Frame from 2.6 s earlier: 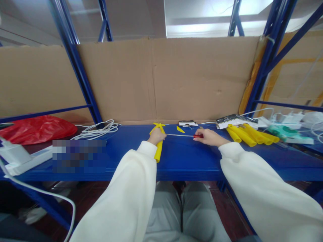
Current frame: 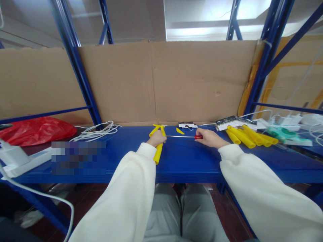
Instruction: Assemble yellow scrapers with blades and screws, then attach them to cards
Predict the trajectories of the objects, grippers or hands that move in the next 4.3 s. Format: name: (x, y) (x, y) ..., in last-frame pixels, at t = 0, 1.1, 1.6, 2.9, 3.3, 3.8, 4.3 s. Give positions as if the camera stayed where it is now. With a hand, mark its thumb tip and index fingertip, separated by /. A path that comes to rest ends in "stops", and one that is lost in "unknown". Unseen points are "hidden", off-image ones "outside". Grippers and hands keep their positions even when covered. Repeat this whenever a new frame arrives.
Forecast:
left hand: (164, 140)/(166, 142) (164, 139)/(166, 142) (165, 140)/(166, 142) (165, 140)/(167, 142) (170, 139)/(170, 137) (175, 141)/(171, 132) (174, 142)/(171, 133)

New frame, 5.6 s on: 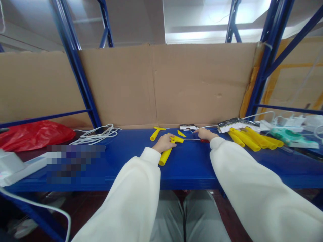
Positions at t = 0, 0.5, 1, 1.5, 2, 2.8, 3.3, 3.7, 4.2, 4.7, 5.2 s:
left hand: (175, 145)/(175, 137) (176, 145)/(175, 137) (175, 146)/(175, 137) (176, 146)/(175, 138) (177, 144)/(179, 138) (179, 145)/(182, 139) (179, 145)/(181, 139) (178, 144)/(181, 139) (178, 142)/(181, 137) (178, 146)/(184, 138) (178, 134)/(174, 126)
right hand: (199, 134)/(192, 132) (195, 133)/(192, 134) (196, 133)/(193, 135) (195, 138)/(193, 138) (187, 133)/(187, 136) (183, 138)/(183, 140) (184, 139)/(183, 140) (183, 138)/(183, 136) (183, 138)/(182, 135) (182, 135)/(181, 133) (198, 133)/(193, 131)

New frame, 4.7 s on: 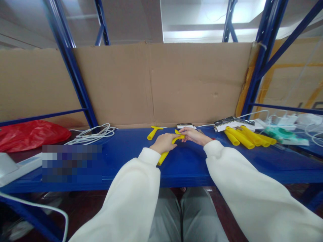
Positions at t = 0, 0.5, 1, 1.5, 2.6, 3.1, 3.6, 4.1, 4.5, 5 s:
yellow plastic scraper: (168, 148) (168, 142) (167, 140) (170, 143) (170, 144) (170, 145) (170, 145) (170, 145) (170, 145) (165, 141)
left hand: (175, 145)/(181, 136) (175, 133)/(171, 125) (173, 131)/(170, 126) (178, 136)/(177, 131) (179, 138)/(182, 136) (179, 137)/(182, 136) (180, 137)/(182, 135) (180, 138)/(182, 135) (180, 137)/(182, 134) (170, 132)/(168, 127)
right hand: (179, 134)/(178, 132) (195, 132)/(190, 130) (193, 132)/(189, 129) (195, 132)/(192, 133) (178, 134)/(180, 133) (179, 133)/(181, 132) (179, 133)/(181, 132) (179, 133)/(181, 130) (179, 134)/(182, 130) (192, 133)/(191, 131)

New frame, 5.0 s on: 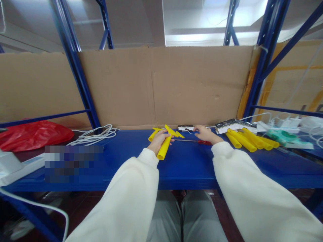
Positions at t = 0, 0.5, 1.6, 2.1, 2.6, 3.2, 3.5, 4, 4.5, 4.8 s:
red-handled screwdriver: (193, 141) (193, 141) (192, 134) (192, 134) (192, 134) (192, 135) (192, 135) (192, 134) (192, 131) (191, 134)
right hand: (193, 135)/(192, 133) (198, 144)/(200, 143) (198, 137)/(200, 136) (198, 136)/(200, 136) (198, 137)/(200, 136) (198, 137)/(199, 138) (198, 138)/(200, 137) (197, 137)/(199, 138) (196, 135)/(199, 135) (197, 138)/(201, 136)

